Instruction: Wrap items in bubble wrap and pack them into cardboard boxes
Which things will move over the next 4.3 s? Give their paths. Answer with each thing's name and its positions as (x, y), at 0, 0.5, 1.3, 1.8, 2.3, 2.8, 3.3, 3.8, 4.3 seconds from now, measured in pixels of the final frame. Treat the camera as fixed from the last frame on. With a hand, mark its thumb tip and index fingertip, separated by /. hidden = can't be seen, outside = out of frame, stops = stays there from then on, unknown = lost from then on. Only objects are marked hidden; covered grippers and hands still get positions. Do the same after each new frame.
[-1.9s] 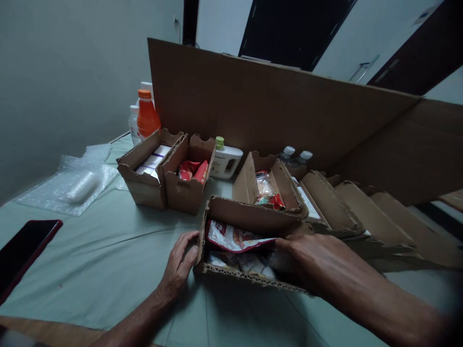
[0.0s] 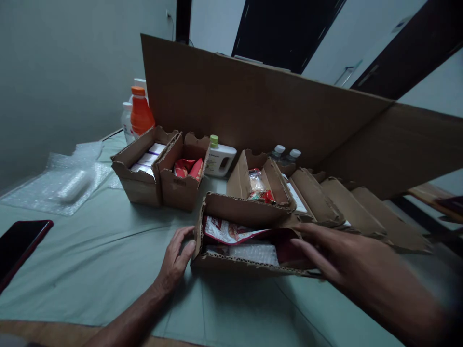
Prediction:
cardboard box with maroon pouch: (250, 239) (260, 255) (324, 319) (303, 310) (224, 283) (239, 250) (229, 225) (226, 188) (218, 178)
left hand: (193, 241)/(197, 229) (206, 260)/(196, 224) (219, 345)/(193, 248) (203, 297)/(191, 232) (172, 251)/(165, 220) (203, 261)/(202, 228) (201, 262)/(204, 239) (208, 220)/(204, 230) (183, 318)/(194, 310)
right hand: (296, 242)/(288, 236) (288, 278)/(283, 265) (337, 340)/(320, 308) (317, 339)/(308, 306) (270, 332)/(269, 301) (241, 292)/(238, 274) (236, 267)/(232, 258) (238, 268)/(231, 262) (213, 229)/(208, 212)

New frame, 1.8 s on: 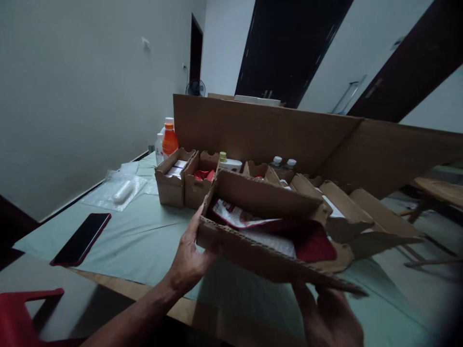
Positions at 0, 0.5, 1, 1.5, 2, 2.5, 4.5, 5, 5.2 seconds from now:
cardboard box with maroon pouch: (271, 231) (232, 237) (242, 222) (237, 209) (235, 188) (227, 180) stops
left hand: (220, 237)/(210, 206) (197, 228)/(190, 210) (219, 234)/(217, 218) (217, 244)/(219, 228) (221, 216)/(219, 225) (206, 284)/(213, 278) (163, 224)/(166, 217) (129, 190)/(125, 186) (132, 199)/(130, 197)
right hand: (295, 270)/(294, 261) (273, 292)/(273, 273) (249, 265)/(248, 258) (245, 250)/(243, 247) (247, 252)/(241, 249) (225, 214)/(221, 204) unknown

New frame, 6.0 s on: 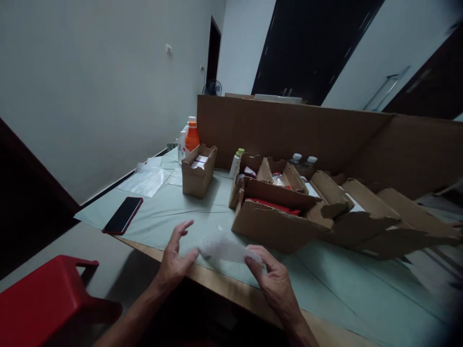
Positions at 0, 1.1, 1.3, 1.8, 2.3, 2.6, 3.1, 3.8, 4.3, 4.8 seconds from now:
long bubble wrap strip: (226, 250) (242, 262) (242, 257) (240, 254) (242, 257) (228, 250) (224, 238) (219, 226) (218, 231) (217, 230)
left hand: (196, 249)/(192, 222) (198, 234)/(201, 217) (218, 254)/(225, 235) (191, 252)/(196, 239) (189, 241)/(190, 244) (196, 206)/(200, 206) (206, 256)/(215, 238) (204, 245)/(207, 231) (201, 259)/(210, 251) (205, 257)/(209, 242)
right hand: (245, 256)/(242, 257) (289, 273)/(293, 266) (268, 264)/(265, 252) (283, 276)/(278, 267) (280, 264)/(279, 264) (249, 279)/(247, 259) (234, 278)/(226, 274) (230, 264)/(220, 249) (224, 257)/(217, 254) (224, 258)/(214, 251)

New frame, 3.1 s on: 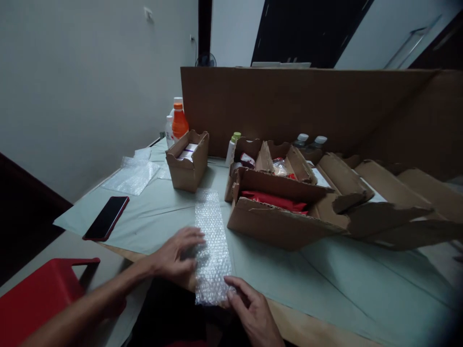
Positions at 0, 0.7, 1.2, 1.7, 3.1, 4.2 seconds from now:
long bubble wrap strip: (211, 249) (207, 231) (206, 238) (205, 236) (201, 246) (342, 192)
left hand: (196, 261)/(207, 239) (196, 245)/(199, 229) (192, 264)/(201, 254) (196, 262)/(201, 244) (200, 250)/(201, 239) (239, 217)/(252, 215)
right hand: (227, 287)/(220, 279) (224, 268)/(212, 252) (217, 261)/(209, 257) (217, 262)/(207, 254) (212, 254)/(207, 249) (373, 220)/(376, 210)

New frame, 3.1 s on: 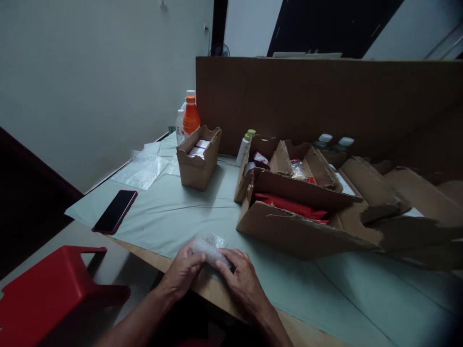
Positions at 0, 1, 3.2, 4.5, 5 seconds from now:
cardboard box with red packets: (298, 218) (297, 220) (270, 214) (261, 221) (206, 204)
long bubble wrap strip: (210, 251) (399, 211) (233, 212) stops
left hand: (208, 254)/(209, 241) (252, 223)/(267, 221) (244, 235)/(227, 218) (231, 244)/(218, 220) (197, 252)/(176, 225)
right hand: (219, 258)/(215, 252) (421, 242)/(421, 229) unknown

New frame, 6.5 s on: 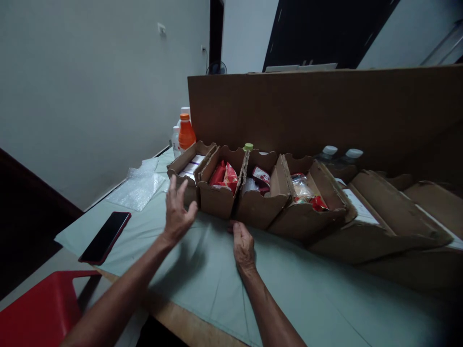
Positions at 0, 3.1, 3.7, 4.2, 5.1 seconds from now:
short bubble wrap sheet: hidden (199, 262) (199, 298) (249, 316) (251, 315)
left hand: (196, 204)/(192, 182) (175, 280)/(185, 277) (174, 315)/(186, 324) (196, 325)/(214, 326) (214, 334)/(225, 297)
right hand: (236, 223)/(228, 224) (327, 301)/(330, 292) (218, 303)/(212, 291) outside outside/(291, 328)

